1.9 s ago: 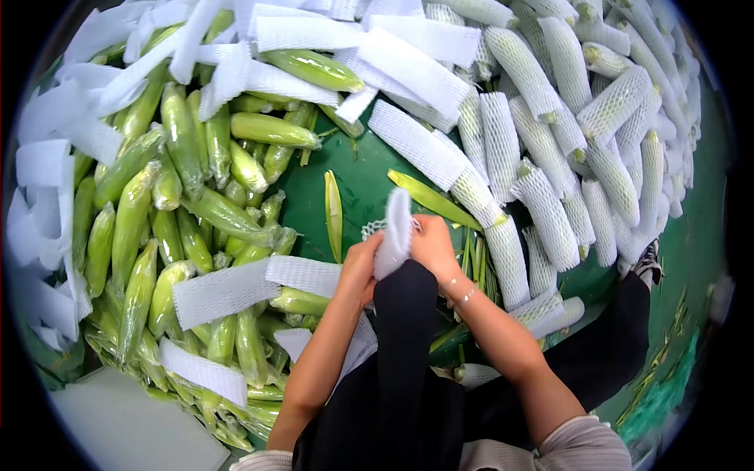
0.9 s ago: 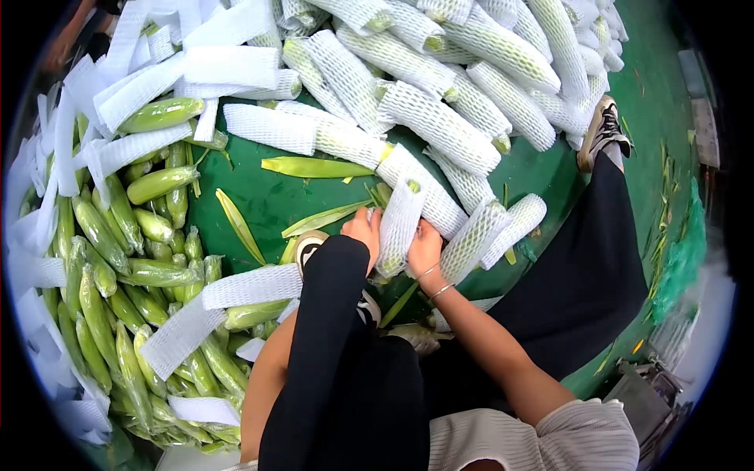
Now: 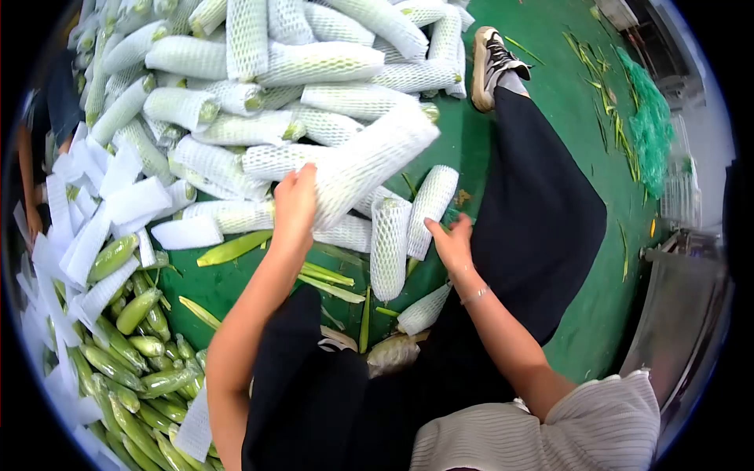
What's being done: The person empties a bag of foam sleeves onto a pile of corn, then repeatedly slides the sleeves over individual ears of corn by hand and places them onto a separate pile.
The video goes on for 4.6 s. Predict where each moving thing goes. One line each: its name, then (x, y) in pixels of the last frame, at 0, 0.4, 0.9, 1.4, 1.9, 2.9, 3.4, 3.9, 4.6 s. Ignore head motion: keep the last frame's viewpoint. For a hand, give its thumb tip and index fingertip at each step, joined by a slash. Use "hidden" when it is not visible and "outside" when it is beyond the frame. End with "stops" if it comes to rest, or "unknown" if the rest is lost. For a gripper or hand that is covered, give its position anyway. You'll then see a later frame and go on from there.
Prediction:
white foam sleeve: (369, 162) (403, 132) (398, 138) hidden hidden hidden hidden hidden hidden
ear of corn: (369, 162) (403, 132) (398, 138) hidden hidden hidden hidden hidden hidden
sleeved ear of corn: (431, 210) (435, 126) (435, 138) hidden hidden hidden hidden hidden hidden
sleeved ear of corn: (424, 311) (424, 311) (437, 302) (347, 122) (351, 131) stops
white foam sleeve: (197, 424) (197, 424) (197, 424) (197, 424) (203, 420) (133, 301) (173, 338) (220, 336) (230, 301)
ear of corn: (138, 310) (138, 310) (138, 310) (138, 310) (138, 310) (138, 310) (140, 317) (174, 314) (232, 306)
left hand: (314, 170)/(319, 176) (398, 185)/(392, 153) (333, 254)/(331, 250) (245, 428)/(241, 426) (202, 450)/(190, 453) (132, 322)/(132, 319) (143, 306)/(152, 300) (212, 309)/(221, 309) (212, 277)/(212, 280)
right hand: (426, 225)/(457, 213) (414, 142)/(436, 145) (437, 302)/(431, 294) (388, 133)/(356, 90) (221, 389)/(195, 379) (137, 294)/(139, 293) (140, 313)/(152, 306) (191, 291)/(201, 289) (225, 261)/(233, 260)

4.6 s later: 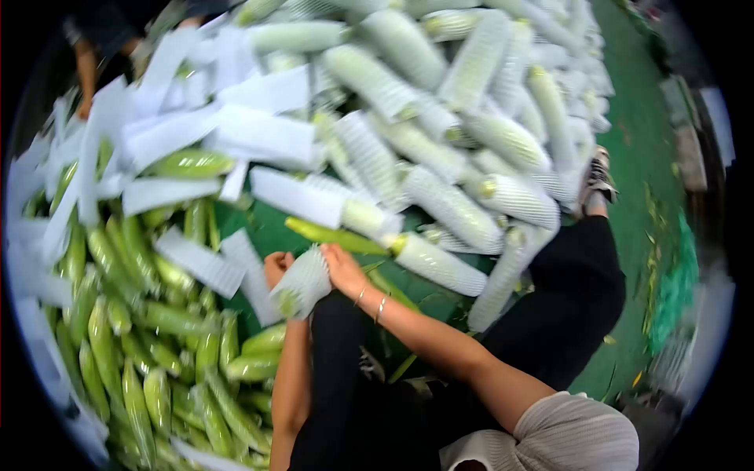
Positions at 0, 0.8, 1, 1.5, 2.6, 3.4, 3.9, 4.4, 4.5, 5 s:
white foam sleeve: (250, 273) (250, 273) (249, 262) (278, 276) (252, 288) (387, 173) hidden hidden hidden hidden
ear of corn: hidden hidden hidden (262, 237) (276, 244) (384, 167) hidden hidden hidden hidden
white foam sleeve: (200, 261) (195, 257) (218, 290) (318, 315) stops
white foam sleeve: (297, 197) (297, 197) (297, 197) (297, 197) (297, 197) (297, 197) (273, 187) (242, 319) (280, 326) (238, 321)
ear of corn: hidden hidden hidden hidden (191, 308) (191, 308) (191, 308) (191, 308) (191, 308) (212, 300)
left hand: (296, 252)/(292, 254) (207, 266)/(181, 261) (221, 316)/(208, 300) (240, 280)/(237, 269) (258, 217)/(260, 226) (376, 247)/(370, 230) (224, 278)/(220, 275) (233, 304)/(240, 281) (234, 295)/(245, 279) (211, 321)/(201, 310)
right hand: (326, 247)/(328, 248) (240, 257)/(232, 228) (252, 230)/(248, 212) (244, 281)/(239, 269) (285, 227)/(290, 244) (387, 229)/(405, 196) (272, 202)/(267, 175) (245, 267)/(246, 264) (255, 277)/(258, 276) (228, 336)/(224, 329)

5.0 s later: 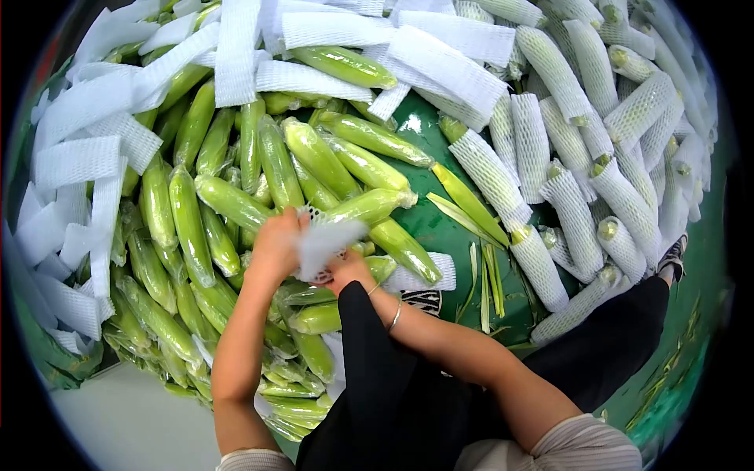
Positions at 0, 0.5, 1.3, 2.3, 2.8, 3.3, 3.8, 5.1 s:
white foam sleeve: (326, 244) (360, 296) (457, 224) (626, 173) hidden hidden hidden hidden
ear of corn: (359, 212) (448, 217) (502, 195) (641, 171) hidden hidden hidden hidden
white foam sleeve: (447, 71) (447, 71) (447, 71) (447, 71) (441, 62) (405, 227) (451, 237) (414, 243)
ear of corn: (404, 250) (404, 250) (404, 250) (404, 250) (404, 250) (395, 236) (388, 225) (425, 249)
left hand: (306, 233)/(299, 218) (391, 248)/(377, 258) (474, 167)/(473, 178) (548, 160)/(540, 162) (414, 162)/(414, 162) (410, 193)/(410, 178) (415, 240)/(402, 248) (394, 209)/(385, 216)
right hand: (317, 256)/(314, 247) (394, 271)/(396, 270) (498, 175)/(496, 186) (626, 173)/(613, 174) (433, 53)/(434, 31) (427, 184)/(419, 181) (455, 231)/(450, 229) (431, 204)/(435, 213)

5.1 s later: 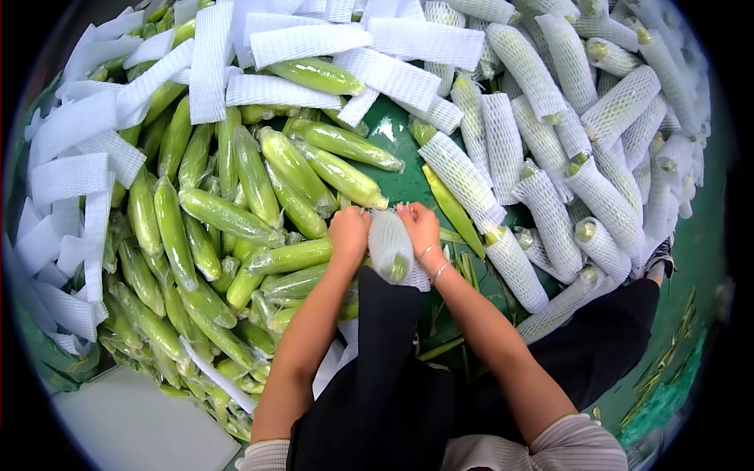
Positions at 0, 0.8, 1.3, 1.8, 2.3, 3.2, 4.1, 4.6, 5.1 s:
white foam sleeve: (390, 78) (388, 70) (396, 264) (396, 209) (368, 278) (440, 270) (617, 178) hidden hidden
ear of corn: (343, 175) (343, 175) (343, 175) (335, 169) (381, 242) (439, 273) (621, 179) hidden hidden
sleeved ear of corn: hidden hidden hidden (450, 175) (450, 175) (406, 167) hidden hidden hidden
white foam sleeve: (309, 42) (309, 42) (309, 42) (309, 42) (309, 42) (309, 42) (309, 42) (309, 42) (286, 69)
left hand: (365, 214)/(357, 220) (354, 180)/(358, 183) (407, 221)/(410, 213) (355, 179)/(360, 190) (399, 244)/(404, 232) (400, 193)/(380, 177) (570, 235)/(563, 223) (278, 286)/(281, 284) (323, 210)/(327, 206)
right hand: (400, 207)/(406, 216) (410, 87)/(436, 77) (419, 216)/(409, 215) (371, 178)/(379, 180) (401, 220)/(407, 223) (461, 275)/(469, 246) (625, 183)/(658, 158) (405, 167)/(398, 131) (284, 35)/(273, 1)

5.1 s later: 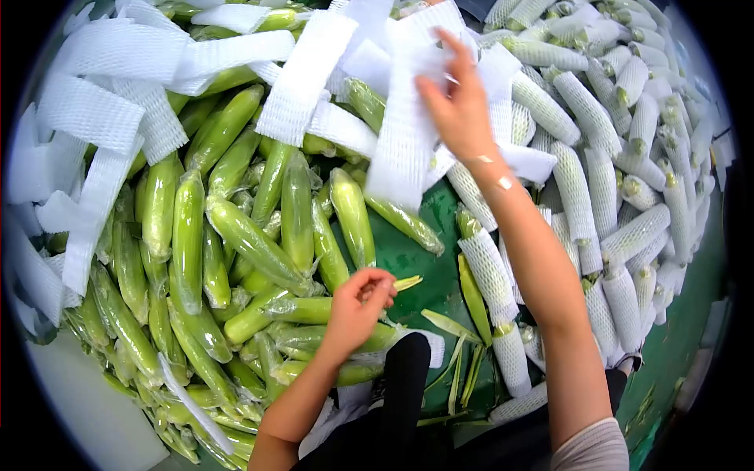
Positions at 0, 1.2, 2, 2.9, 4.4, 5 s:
white foam sleeve: (406, 130) (388, 340) (483, 228) (622, 202) hidden hidden
ear of corn: (403, 220) (442, 299) (497, 225) (630, 204) hidden hidden
white foam sleeve: (304, 78) (304, 78) (304, 78) (388, 275) (367, 311) (389, 286)
ear of corn: (353, 219) (353, 219) (353, 219) (353, 219) (397, 272) (383, 293)
left hand: (387, 283)/(390, 279) (445, 280)/(466, 285) (478, 260)/(470, 255) (383, 282)/(377, 266) (380, 250)/(396, 258) (379, 250)/(374, 264)
right hand: (422, 94)/(429, 53) (472, 290)/(470, 288) (540, 261)/(519, 252) (582, 211)/(603, 180) (420, 255)/(411, 266) (422, 261)/(419, 271)

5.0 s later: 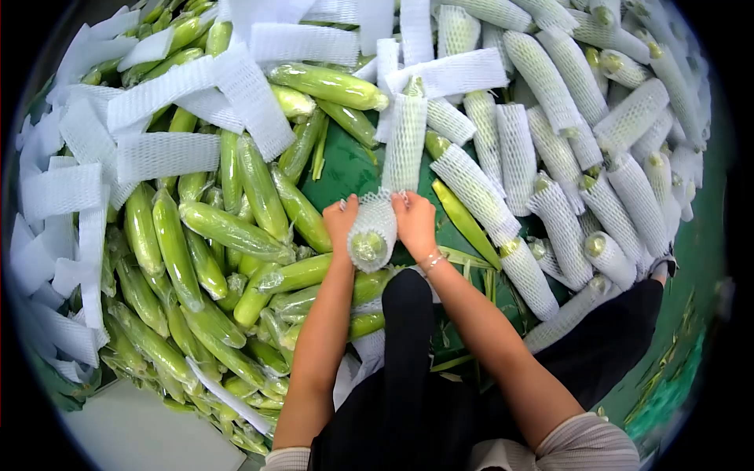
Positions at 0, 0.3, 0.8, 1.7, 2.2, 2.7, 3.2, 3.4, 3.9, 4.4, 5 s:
white foam sleeve: (372, 230) (438, 235) (669, 141) stops
ear of corn: (370, 239) (436, 236) (666, 139) stops
sleeved ear of corn: (405, 139) (405, 139) (405, 139) (448, 218) (459, 99) (472, 124) stops
white foam sleeve: (448, 75) (448, 75) (448, 75) (355, 78) (333, 250) (394, 315) (317, 325) (277, 357) (321, 379) (384, 353) (361, 360)
ear of corn: hidden hidden (356, 328) (356, 328) (356, 328) (356, 328) (342, 333) (336, 334) (322, 338) (393, 315) (368, 346)
left hand: (352, 197)/(353, 212) (393, 188)/(392, 184) (362, 121)/(352, 113) (380, 123)/(377, 110) (340, 287)/(331, 270) (350, 336)/(361, 318) (277, 356)/(278, 336) (255, 340)/(253, 332) (290, 333)/(305, 344) (368, 309)/(374, 318) (354, 321)/(349, 332)
right hand: (393, 195)/(397, 207) (452, 216)/(427, 210) (697, 147)/(711, 142) (433, 246)/(420, 229) (447, 122)/(461, 81) (428, 263)/(407, 252) (307, 335)/(302, 324) (290, 337)/(283, 328) (323, 361)/(325, 343) (412, 315)/(407, 321) (372, 310)/(379, 310)

